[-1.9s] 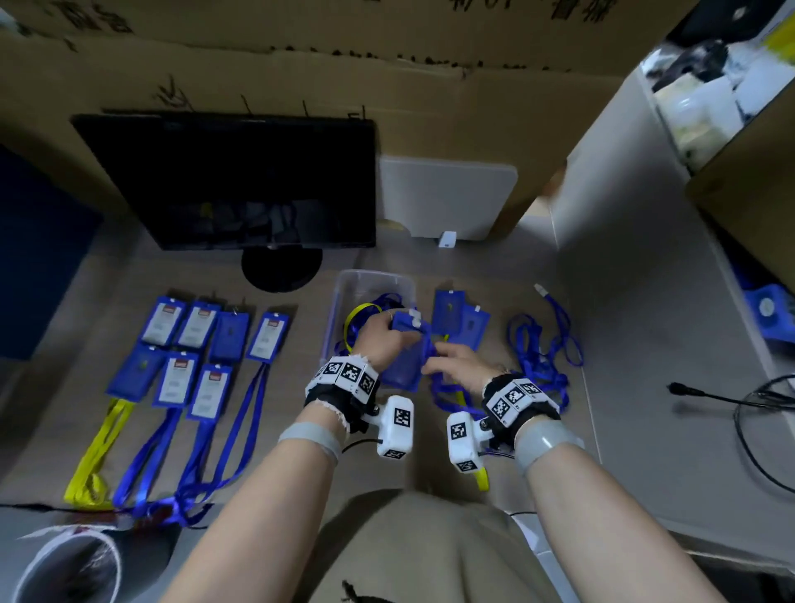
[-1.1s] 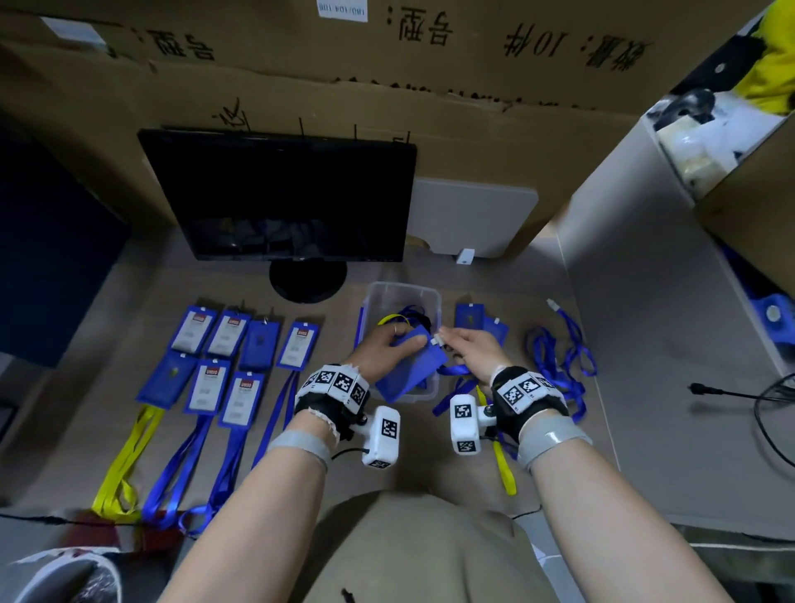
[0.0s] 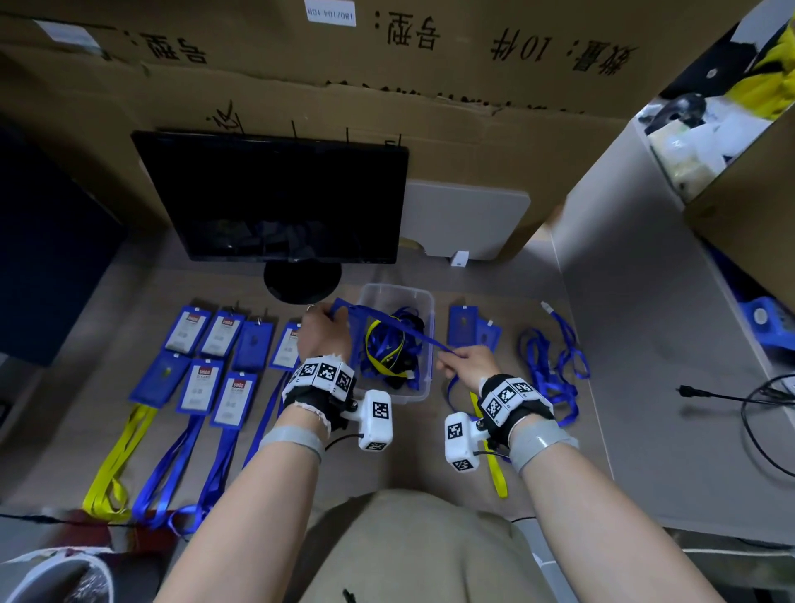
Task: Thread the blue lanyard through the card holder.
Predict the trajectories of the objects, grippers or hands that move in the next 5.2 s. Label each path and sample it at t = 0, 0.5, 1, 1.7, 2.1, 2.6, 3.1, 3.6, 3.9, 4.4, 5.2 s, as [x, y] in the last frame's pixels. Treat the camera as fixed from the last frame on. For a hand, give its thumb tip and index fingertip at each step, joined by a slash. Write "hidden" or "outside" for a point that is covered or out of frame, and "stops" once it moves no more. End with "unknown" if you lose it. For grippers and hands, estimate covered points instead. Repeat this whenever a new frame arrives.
blue card holder: [350, 331] [382, 355] [476, 372] [503, 369] [482, 384] [494, 390] [514, 385] [543, 408] [522, 417] [540, 393] [535, 396]
blue lanyard with metal hook: [537, 357] [537, 357] [537, 357] [537, 357] [537, 357] [537, 357] [539, 383] [546, 412] [532, 414] [554, 421] [544, 430]
left hand: [340, 308]/[335, 308] [376, 336]/[371, 330] [465, 359]/[458, 362] [490, 351]/[480, 359] [466, 369]/[464, 373] [482, 373]/[469, 387] [494, 364]/[489, 362] [552, 368]/[549, 371] [530, 361]/[523, 388] [525, 358]/[514, 351] [517, 367]/[512, 358]
right hand: [438, 354]/[441, 372] [424, 331]/[431, 334] [530, 393]/[527, 397] [525, 390]/[523, 387] [525, 412]/[522, 380] [523, 416]/[525, 381] [547, 368]/[545, 354] [558, 366]/[555, 359] [539, 375]/[538, 367] [555, 362]/[552, 358] [541, 371]/[536, 366]

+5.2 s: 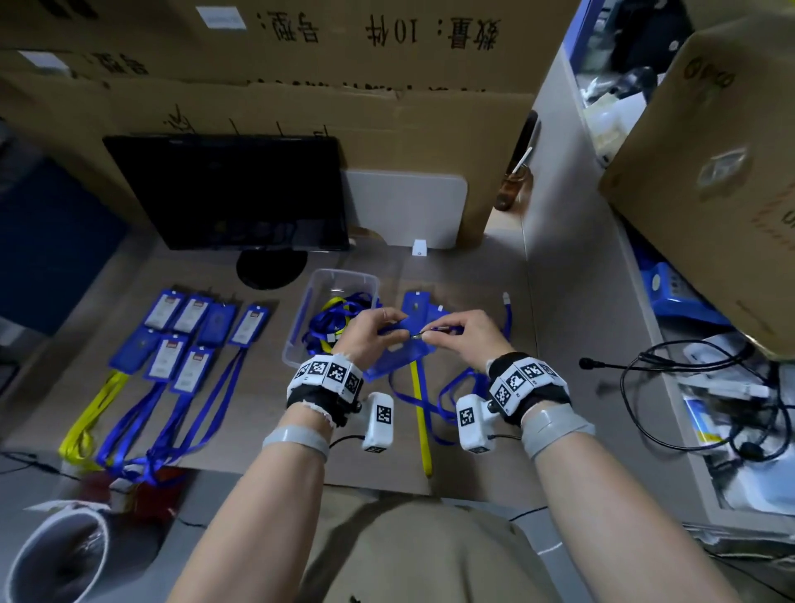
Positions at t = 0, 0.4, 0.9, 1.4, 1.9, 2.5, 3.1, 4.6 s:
blue card holder: [397, 354] [349, 323] [310, 337] [310, 339] [216, 370] [227, 374] stops
blue card holder: [436, 313] [436, 313] [436, 313] [436, 313] [436, 313] [436, 313] [436, 313] [383, 355]
blue lanyard with metal hook: [429, 395] [382, 365] [348, 368] [304, 409] [227, 450] [189, 433] stops
blue lanyard: [427, 384] [427, 384] [427, 384] [427, 384] [427, 384] [427, 384] [427, 384] [394, 374]
left hand: [407, 334]/[407, 328] [354, 304]/[354, 302] [316, 308]/[324, 320] [294, 343]/[300, 352] [190, 393]/[193, 410] [150, 447]/[155, 454] [271, 344]/[275, 349] [381, 321]/[381, 317]
right hand: [424, 337]/[423, 333] [375, 305]/[366, 307] [321, 311]/[323, 302] [328, 316]/[327, 312] [227, 364]/[230, 360] [228, 376]/[240, 370] [340, 317]/[335, 316] [382, 314]/[381, 304]

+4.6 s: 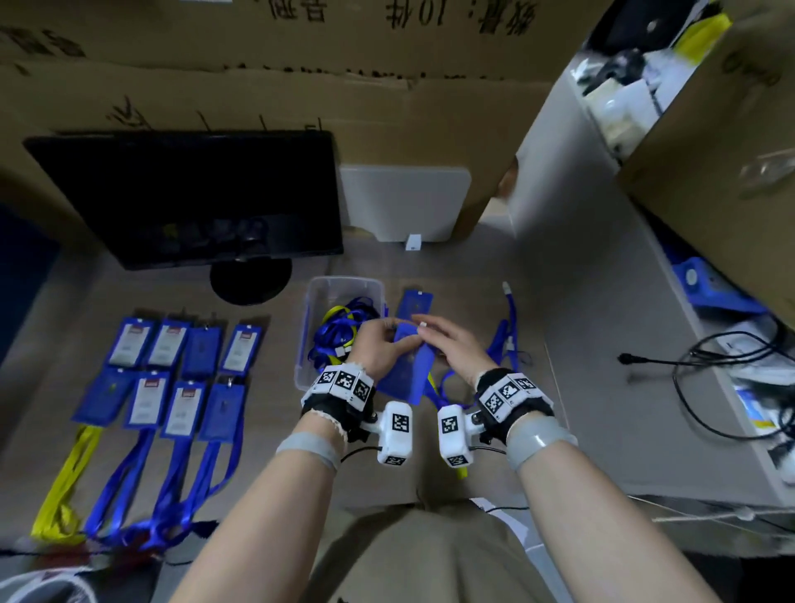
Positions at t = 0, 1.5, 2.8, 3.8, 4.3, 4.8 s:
blue card holder: [409, 367] [414, 372] [359, 364] [425, 349] [442, 359] [434, 393]
blue lanyard: [437, 390] [459, 397] [357, 309] hidden hidden hidden
blue lanyard with white clip: [508, 326] [508, 326] [508, 326] [497, 345] [510, 342] [486, 393]
left hand: [420, 338]/[416, 332] [445, 354]/[425, 349] [350, 326]/[347, 328] [441, 308]/[428, 313] [446, 328]/[446, 319] [462, 378]/[455, 357]
right hand: [421, 331]/[414, 319] [440, 356]/[450, 361] [423, 357]/[421, 357] [500, 320]/[501, 314] [506, 300]/[502, 301] [467, 361]/[463, 361]

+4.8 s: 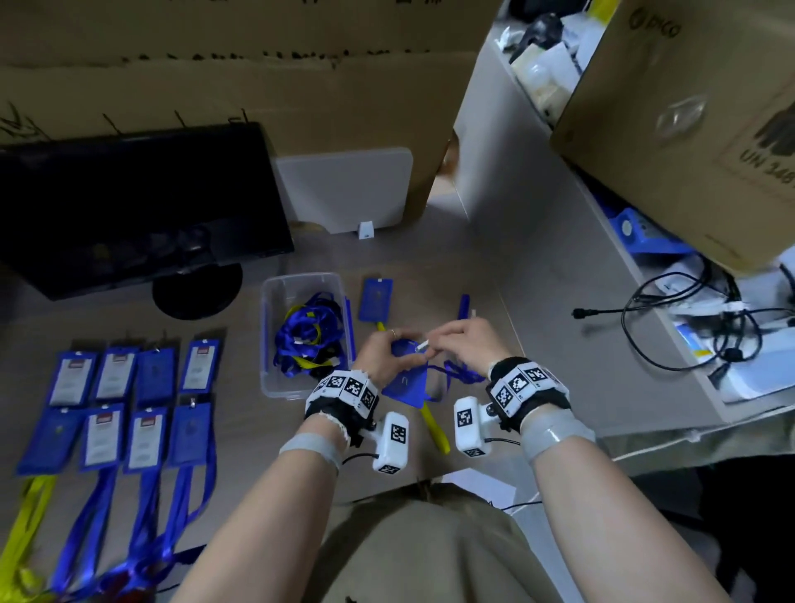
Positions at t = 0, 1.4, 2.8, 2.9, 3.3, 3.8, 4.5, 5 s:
blue card holder: [406, 377] [420, 357] [323, 370] [316, 369] [276, 360] [283, 341] [301, 334] [329, 334]
blue lanyard with white clip: [453, 368] [470, 368] [385, 373] [377, 379] [342, 373] [325, 381] [338, 378] [366, 373]
left hand: [430, 358]/[421, 338] [432, 313]/[424, 317] [333, 329]/[335, 330] [321, 331]/[327, 331] [276, 350]/[287, 320] [287, 337]/[293, 316] [301, 327]/[305, 302] [348, 319]/[341, 311]
right hand: [431, 340]/[428, 341] [434, 320]/[432, 309] [339, 338]/[336, 327] [328, 341]/[324, 328] [315, 310]/[311, 296] [298, 316]/[303, 312] [318, 315]/[314, 310] [344, 330]/[345, 309]

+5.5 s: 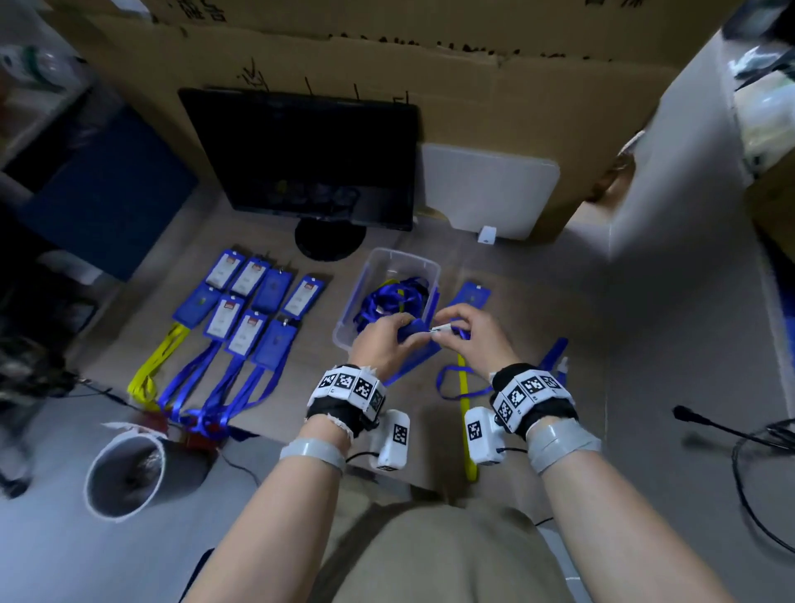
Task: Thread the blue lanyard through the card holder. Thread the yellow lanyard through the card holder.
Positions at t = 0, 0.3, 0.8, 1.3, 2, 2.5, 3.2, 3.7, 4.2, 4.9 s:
blue card holder: [414, 354] [395, 358] [324, 344] [281, 328] [310, 321] [323, 305] [330, 308] stops
blue card holder: [470, 297] [470, 297] [470, 297] [470, 297] [470, 297] [470, 297] [470, 297] [467, 300] [459, 306] [422, 377]
blue lanyard with white clip: [453, 379] [442, 379] [351, 315] [324, 380] [278, 370] [289, 368] stops
yellow lanyard: [465, 404] [465, 404] [465, 404] [465, 404] [465, 404] [465, 404] [467, 418] [468, 427] [466, 358] [443, 410]
left hand: [432, 334]/[413, 340] [411, 335]/[398, 339] [332, 311]/[324, 322] [261, 290]/[262, 291] [251, 386]/[253, 394] [249, 394]/[259, 391] [350, 353]/[356, 348] [390, 348]/[395, 344] [451, 293]/[436, 289] [420, 353]/[426, 338]
right hand: [432, 337]/[434, 325] [413, 336]/[410, 331] [348, 309]/[344, 305] [272, 345]/[272, 347] [302, 344]/[297, 356] [309, 327]/[308, 332] [430, 316]/[428, 314] [442, 325]/[452, 324] [474, 328]/[478, 310] [430, 336]/[427, 330]

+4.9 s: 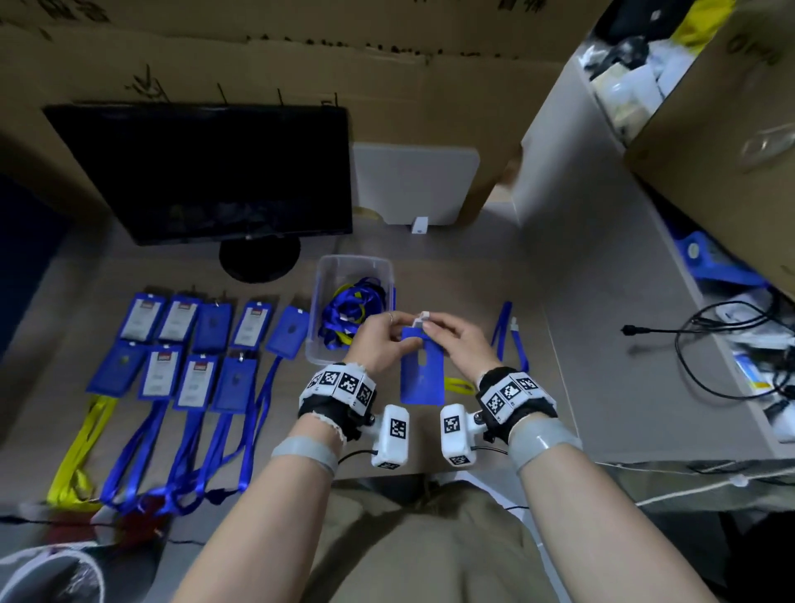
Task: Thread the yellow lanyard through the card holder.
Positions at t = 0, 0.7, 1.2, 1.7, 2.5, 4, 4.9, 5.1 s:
blue card holder: [422, 366] [364, 337] [362, 337] [349, 336] [389, 326] [416, 349] [346, 371] [358, 364]
blue lanyard with white clip: [508, 333] [508, 333] [508, 333] [508, 333] [508, 333] [470, 350] [390, 369] [401, 368]
yellow lanyard: [458, 387] [426, 347] [386, 294] [383, 314] [355, 296] stops
left hand: [420, 343]/[420, 328] [351, 318]/[340, 326] [350, 318]/[344, 329] [338, 316]/[337, 318] [386, 300]/[387, 309] [421, 332]/[426, 329] [348, 352]/[348, 318] [362, 345]/[363, 321]
right hand: [426, 325]/[418, 320] [425, 355]/[429, 354] [382, 315]/[368, 295] [388, 299]/[387, 306] [461, 311]/[455, 312] [444, 324]/[439, 314] [365, 319]/[367, 311] [375, 321]/[378, 312]

